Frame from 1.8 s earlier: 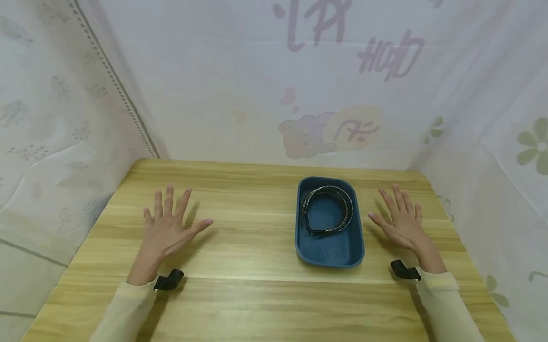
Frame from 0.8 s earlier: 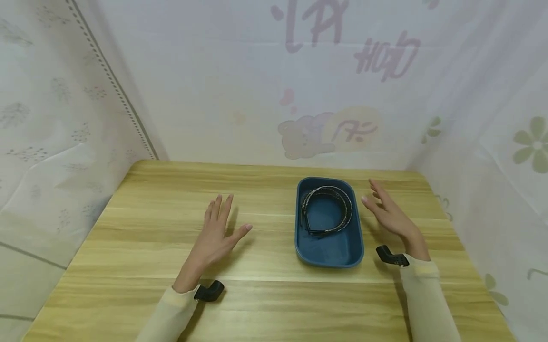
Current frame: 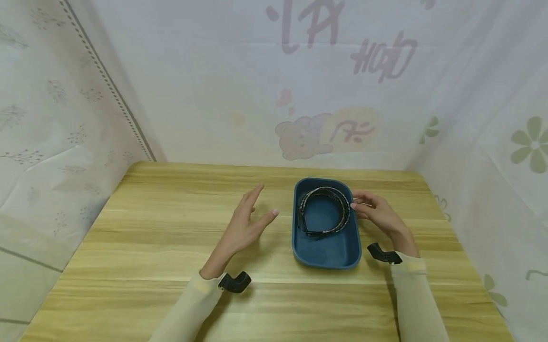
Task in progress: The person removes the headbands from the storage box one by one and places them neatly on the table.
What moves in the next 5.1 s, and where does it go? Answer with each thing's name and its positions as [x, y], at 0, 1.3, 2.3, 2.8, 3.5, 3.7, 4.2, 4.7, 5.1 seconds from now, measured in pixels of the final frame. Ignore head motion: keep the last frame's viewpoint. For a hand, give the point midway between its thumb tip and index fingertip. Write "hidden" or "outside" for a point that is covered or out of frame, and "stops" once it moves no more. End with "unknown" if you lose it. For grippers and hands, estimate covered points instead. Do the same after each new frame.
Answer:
black toothed headband: [325, 209] [325, 209] [326, 210] [325, 210] [326, 209] [326, 209] [327, 206] [318, 200] [299, 189]
left hand: [264, 197] [315, 186] [320, 189] [320, 190] [319, 189] [317, 189] [313, 187] [298, 181] [276, 174]

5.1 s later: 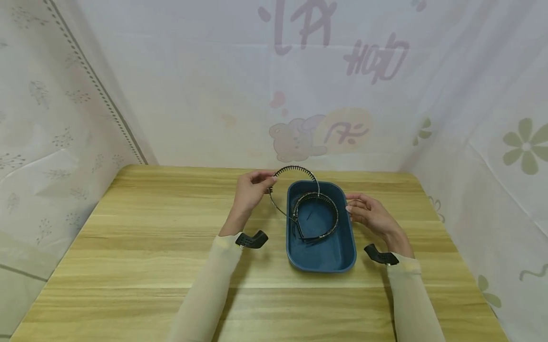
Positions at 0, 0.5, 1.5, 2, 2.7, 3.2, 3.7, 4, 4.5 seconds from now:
black toothed headband: [294, 191] [273, 184] [256, 187] stops
left hand: [270, 176] [248, 172] [231, 181] [232, 181] [247, 179] [266, 181] [286, 186] [298, 186] [315, 189]

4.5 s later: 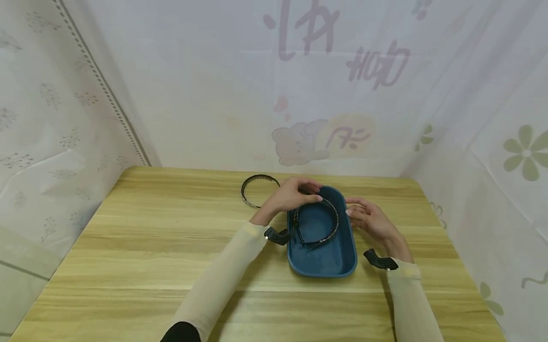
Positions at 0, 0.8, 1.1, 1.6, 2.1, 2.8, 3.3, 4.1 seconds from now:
black toothed headband: [316, 219] [317, 223] [317, 222] [319, 222] [319, 219] [302, 208] [278, 197] [238, 182]
left hand: [315, 193] [314, 203] [313, 204] [316, 201] [313, 197] [286, 186] [257, 177] [212, 169]

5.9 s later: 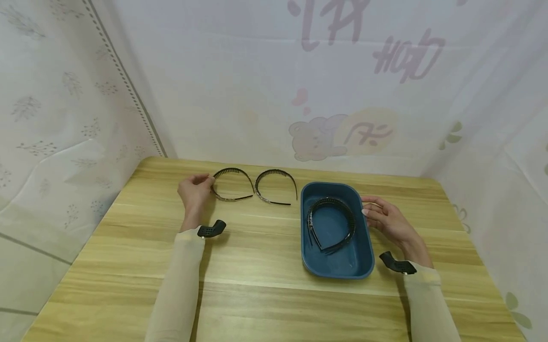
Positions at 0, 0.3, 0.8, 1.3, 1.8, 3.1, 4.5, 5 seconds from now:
left hand: [203, 177] [206, 172] [216, 169] [232, 168] [259, 172] [321, 189] [332, 204] [334, 200]

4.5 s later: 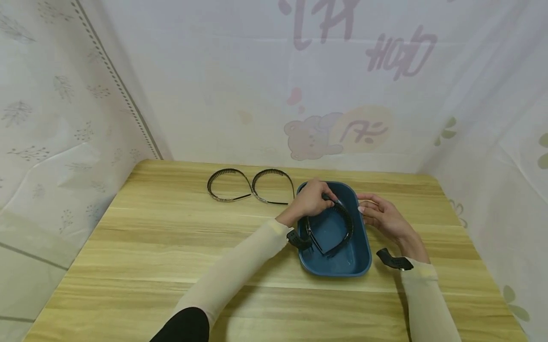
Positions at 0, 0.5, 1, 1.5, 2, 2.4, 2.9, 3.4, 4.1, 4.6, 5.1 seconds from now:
black toothed headband: [329, 222] [330, 222] [332, 216] [333, 209] [334, 202] [333, 199] [320, 193] [304, 184] [272, 176] [244, 171] [224, 169]
left hand: [329, 203] [331, 198] [329, 192] [324, 183] [318, 176] [315, 175] [304, 169] [286, 159] [247, 156] [216, 153] [194, 153]

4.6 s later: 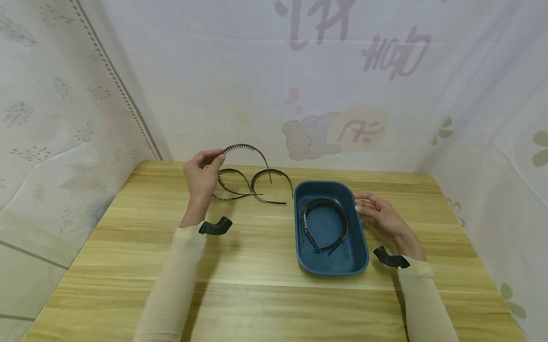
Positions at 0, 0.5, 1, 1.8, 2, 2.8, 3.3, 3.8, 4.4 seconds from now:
black toothed headband: [242, 170] [223, 169] [203, 171] [182, 179] [179, 182] stops
left hand: [215, 153] [193, 153] [172, 159] [150, 171] [147, 174] [147, 178] [157, 173] [178, 172] [202, 173]

